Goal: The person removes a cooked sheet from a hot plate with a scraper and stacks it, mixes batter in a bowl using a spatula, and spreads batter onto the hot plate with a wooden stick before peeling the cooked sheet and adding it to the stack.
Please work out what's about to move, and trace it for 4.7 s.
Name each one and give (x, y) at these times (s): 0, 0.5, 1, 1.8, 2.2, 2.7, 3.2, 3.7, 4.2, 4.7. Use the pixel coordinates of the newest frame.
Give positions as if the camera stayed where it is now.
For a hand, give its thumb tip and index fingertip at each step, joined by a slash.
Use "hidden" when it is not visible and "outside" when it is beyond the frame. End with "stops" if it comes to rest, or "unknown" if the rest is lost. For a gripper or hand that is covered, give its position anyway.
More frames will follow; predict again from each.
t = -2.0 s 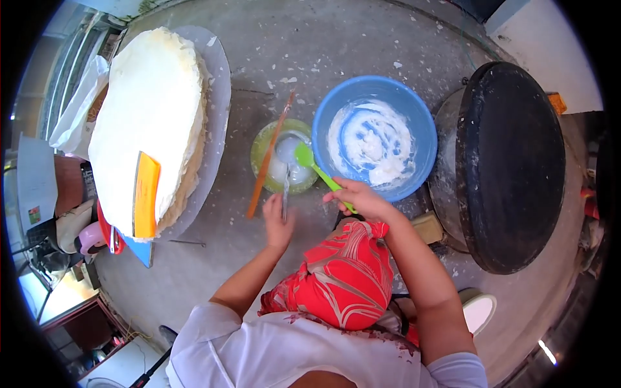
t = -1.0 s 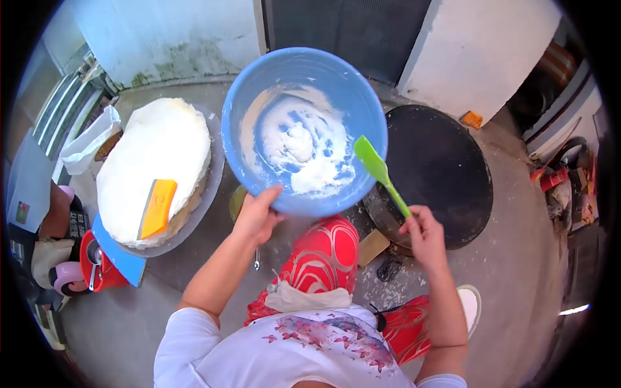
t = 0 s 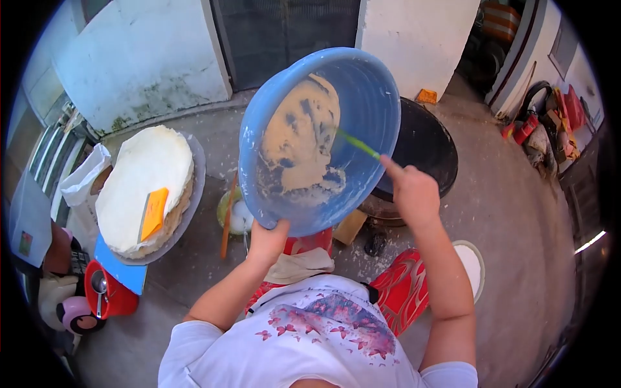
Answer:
blue plastic basin: (320, 142) (322, 144) (324, 144) (328, 150) (334, 151) (323, 141) (336, 132) (317, 137) (323, 140) (323, 139)
green spatula: (357, 144) (379, 151) (381, 173) (367, 131) (312, 167) (379, 108) (341, 194) (293, 193) (295, 202) (343, 177)
left hand: (285, 220)/(283, 209) (288, 223)/(285, 211) (288, 224)/(286, 212) (282, 229)/(279, 214) (280, 228)/(279, 207) (281, 221)/(274, 200) (295, 211)/(290, 196) (279, 218)/(275, 199) (284, 223)/(278, 203) (281, 218)/(279, 204)
right hand: (399, 182)/(386, 163) (408, 197)/(400, 174) (398, 214)/(392, 197) (380, 170)/(376, 156) (360, 166)/(345, 162) (418, 133)/(407, 120) (306, 192)/(303, 183) (329, 236)/(319, 211) (335, 258)/(327, 225) (384, 213)/(378, 195)

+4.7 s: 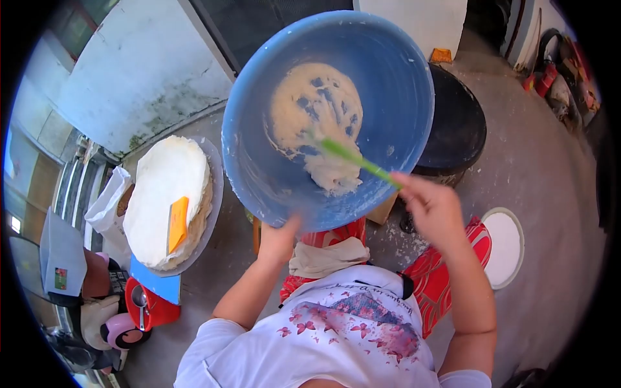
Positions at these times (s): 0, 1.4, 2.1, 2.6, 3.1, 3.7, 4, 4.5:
blue plastic basin: (328, 120) (332, 123) (341, 128) stops
green spatula: (357, 160) (373, 109) (388, 68) (389, 69) (397, 82) (398, 117) (379, 128) (353, 115)
right hand: (410, 196)/(400, 175) (431, 127)/(416, 115) (459, 95)/(442, 82) (458, 97)/(443, 83) (452, 111)/(444, 100) (442, 134)/(436, 128) (434, 148)/(425, 140) (417, 141)/(405, 130)

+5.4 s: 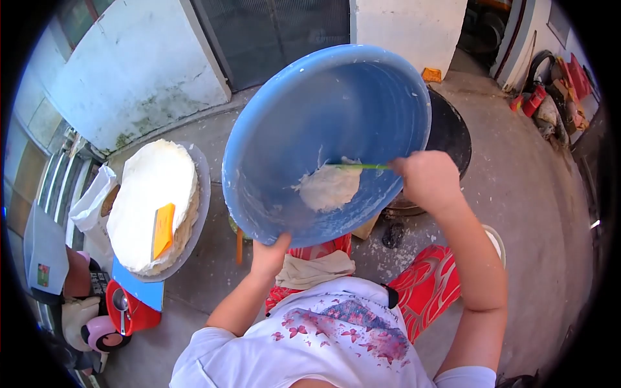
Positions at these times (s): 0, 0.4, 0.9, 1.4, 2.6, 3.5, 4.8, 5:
blue plastic basin: (326, 145) (321, 142) (311, 138) (308, 135) (295, 163) stops
green spatula: (363, 166) (350, 171) (324, 200) (338, 209) (325, 181) (261, 224) stops
long wooden spreading stick: (240, 244) (240, 244) (240, 244) (240, 244) (240, 244) (240, 244) (346, 194) (354, 204)
left hand: (286, 232)/(282, 215) (284, 230)/(281, 213) (285, 233)/(277, 213) (284, 225)/(277, 206) (287, 198)/(298, 199) (255, 229)/(251, 224) (258, 241)/(261, 244) (246, 240)/(244, 240)
right hand: (412, 172)/(404, 162) (401, 180)/(388, 170) (367, 244)/(349, 222) (380, 241)/(363, 222) (341, 184)/(338, 178) (334, 213)/(332, 214) (363, 208)/(361, 211) (373, 218)/(371, 222)

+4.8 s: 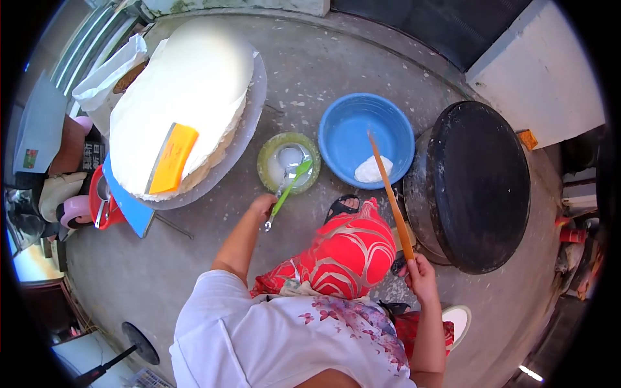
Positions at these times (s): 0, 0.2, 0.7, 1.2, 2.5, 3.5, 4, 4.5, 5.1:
long wooden spreading stick: (391, 198) (391, 211) (382, 214) (380, 221) (383, 226) (384, 225) stops
metal ladle: (278, 197) (281, 182) (373, 164) (419, 170) (435, 176) (421, 184) (421, 185) (435, 188) (416, 209)
left hand: (279, 198)/(280, 203) (266, 195)/(264, 192) (303, 168)/(299, 171) (349, 176)/(344, 177) (349, 181)/(343, 182) (338, 192)/(333, 193) (337, 192)/(332, 192) (336, 191)/(332, 192) (348, 199)/(348, 205)
right hand: (409, 261)/(405, 261) (409, 275)/(405, 276) (406, 271)/(403, 270) (410, 269)/(409, 267) (413, 275)/(413, 271) stops

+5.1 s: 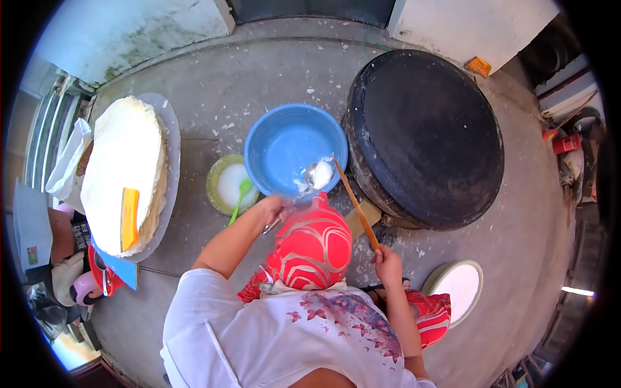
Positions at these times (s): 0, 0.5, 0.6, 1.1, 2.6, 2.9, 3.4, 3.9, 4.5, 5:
long wooden spreading stick: (355, 204) (368, 183) (380, 183) (426, 153) (428, 92) (413, 89) (405, 98) (434, 82) (445, 82) (451, 104)
metal ladle: (296, 197) (276, 175) (280, 158) (363, 92) (382, 71) (334, 122) (308, 149) (305, 151) (305, 148) (304, 146)
left hand: (289, 199)/(291, 204) (262, 191)/(270, 201) (261, 179)/(271, 189) (354, 107)/(360, 112) (370, 82)/(387, 86) (321, 137)/(337, 139) (297, 167)/(312, 164) (295, 167)/(309, 166) stops
right hand: (379, 251)/(377, 248) (388, 256)/(388, 252) (393, 257)/(394, 252) (431, 221)/(438, 206) (441, 139)/(444, 122) (432, 145)/(433, 128) (426, 146)/(428, 131) (443, 131)/(445, 117) (445, 131)/(450, 116) (448, 138)/(456, 124)

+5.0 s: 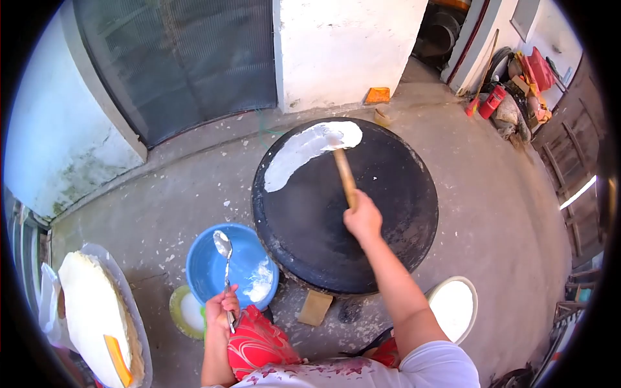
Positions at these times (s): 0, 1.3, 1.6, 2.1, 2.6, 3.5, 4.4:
long wooden spreading stick: (344, 172) (393, 171) (393, 161) (424, 175) (407, 179) (360, 190) (359, 201)
metal ladle: (227, 273) (225, 275) (218, 275) (211, 281) (235, 287) (228, 293) (229, 294)
left hand: (224, 292)/(235, 286) (221, 291)/(231, 286) (214, 293)/(225, 287) (212, 303)/(224, 294) (234, 304)/(246, 298) (228, 310)/(241, 305) (229, 312)/(243, 307)
right hand: (354, 207)/(357, 188) (388, 219)/(401, 198) (390, 205)/(400, 190) (429, 210)/(429, 198) (418, 202)/(414, 195) (385, 216)/(383, 209) (375, 235)/(373, 227)

